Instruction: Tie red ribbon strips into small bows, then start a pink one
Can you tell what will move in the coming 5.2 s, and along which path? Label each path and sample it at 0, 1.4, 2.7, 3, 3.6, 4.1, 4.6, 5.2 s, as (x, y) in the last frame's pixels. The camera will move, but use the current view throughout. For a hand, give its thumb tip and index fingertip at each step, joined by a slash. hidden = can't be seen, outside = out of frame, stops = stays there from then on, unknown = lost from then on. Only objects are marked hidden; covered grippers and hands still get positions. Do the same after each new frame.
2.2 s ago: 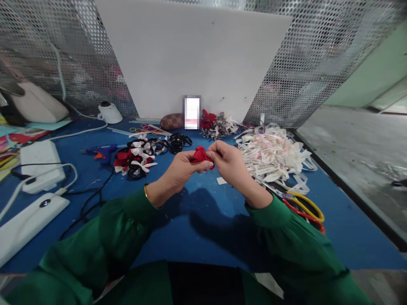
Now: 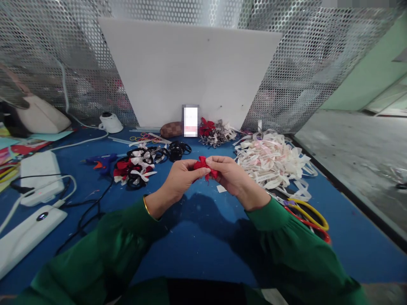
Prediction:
left hand: (213, 169)/(209, 172) (212, 171)/(201, 176) (204, 160)/(200, 164) (203, 158)/(201, 164) (211, 167)/(205, 171) (208, 168)/(205, 170) (210, 171)/(211, 174) (208, 161)/(203, 169)
right hand: (204, 160)/(206, 167) (205, 161)/(207, 157) (202, 161)/(204, 166) (205, 158)/(206, 162) (204, 161)/(207, 165) (203, 159)/(204, 165) (203, 163)/(207, 168) (204, 161)/(207, 164)

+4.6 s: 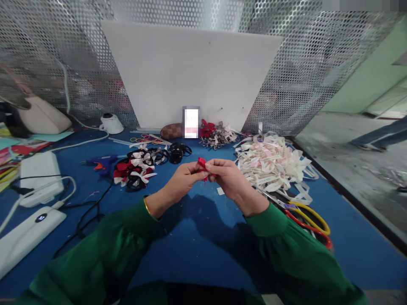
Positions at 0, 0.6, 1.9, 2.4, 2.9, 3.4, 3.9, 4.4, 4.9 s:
left hand: (211, 173)/(212, 176) (209, 163)/(204, 171) (205, 162)/(200, 167) (205, 160)/(200, 169) (211, 168)/(207, 172) (204, 158)/(200, 168) (203, 158)/(201, 165) (199, 155)/(200, 164) (206, 162)/(201, 167)
right hand: (204, 165)/(208, 170) (205, 164)/(208, 166) (206, 161)/(207, 165) (211, 153)/(210, 162) (208, 160)/(211, 167) (206, 160)/(209, 163) (205, 161)/(209, 167) (206, 161)/(210, 167) (207, 160)/(208, 163)

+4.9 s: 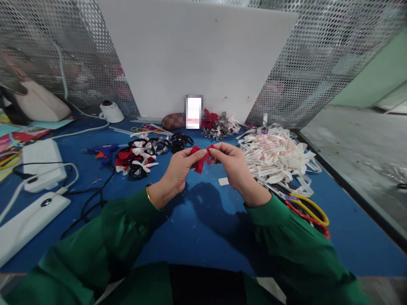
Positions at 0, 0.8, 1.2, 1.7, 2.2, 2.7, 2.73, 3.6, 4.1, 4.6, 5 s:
red ribbon bow: (202, 158) (200, 157) (200, 157) (201, 160) (204, 171) (207, 160) (207, 159) (206, 159) (202, 152) (200, 154) (197, 156)
left hand: (208, 151)/(203, 157) (205, 151)/(201, 153) (203, 150)/(200, 152) (206, 151)/(203, 154) (215, 164)/(207, 168) (212, 160)/(206, 162) (212, 159)/(206, 161) (205, 152)/(202, 152) (203, 148)/(201, 151) (207, 153)/(203, 153) (202, 154)/(197, 156)
right hand: (209, 149)/(210, 153) (203, 154)/(206, 154) (203, 154)/(207, 158) (205, 150)/(207, 156) (207, 153)/(209, 159) (209, 147)/(208, 156) (209, 146)/(208, 156) (203, 154)/(207, 159) (205, 153)/(207, 151) (202, 157)/(204, 159) (203, 161)/(201, 168)

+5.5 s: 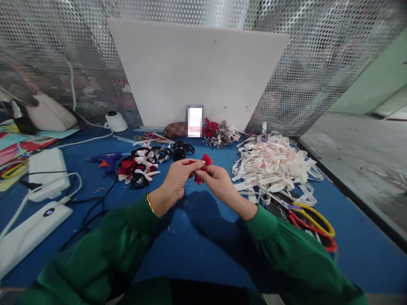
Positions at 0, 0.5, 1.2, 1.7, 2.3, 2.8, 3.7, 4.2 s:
left hand: (206, 161)/(202, 164) (202, 155)/(200, 165) (206, 162)/(202, 164) (212, 167)/(208, 170) (209, 162)/(209, 168) (205, 161)/(203, 164) (204, 159)/(200, 162) (202, 155)/(205, 163)
right hand: (197, 169)/(199, 181) (201, 170)/(207, 183) (205, 161)/(205, 166) (208, 162)/(207, 165) (209, 159)/(211, 164) (203, 166)/(205, 167) (210, 159)/(210, 159) (210, 165)/(204, 165)

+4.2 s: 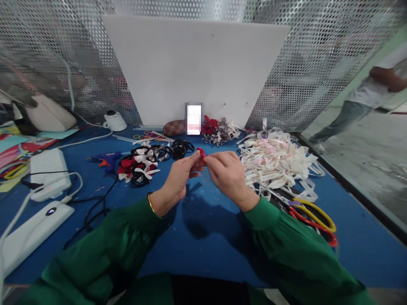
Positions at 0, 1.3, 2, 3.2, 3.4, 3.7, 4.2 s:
red ribbon bow: (200, 158) (207, 161) (205, 168) (211, 169) (212, 166) (212, 170) (210, 163)
left hand: (201, 152)/(204, 161) (209, 161)/(205, 161) (215, 168)/(210, 169) (215, 168)/(213, 176) (214, 168)/(211, 177) (216, 169)/(212, 179) (211, 164)/(209, 172)
right hand: (209, 162)/(203, 162) (213, 154)/(212, 157) (211, 158)/(211, 163) (212, 154)/(215, 162) (211, 150)/(211, 159) (207, 158)/(210, 166) (216, 145)/(210, 157)

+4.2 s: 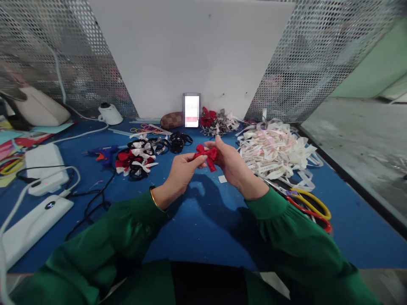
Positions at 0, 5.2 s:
right hand: (213, 136)/(207, 149) (227, 148)/(213, 136)

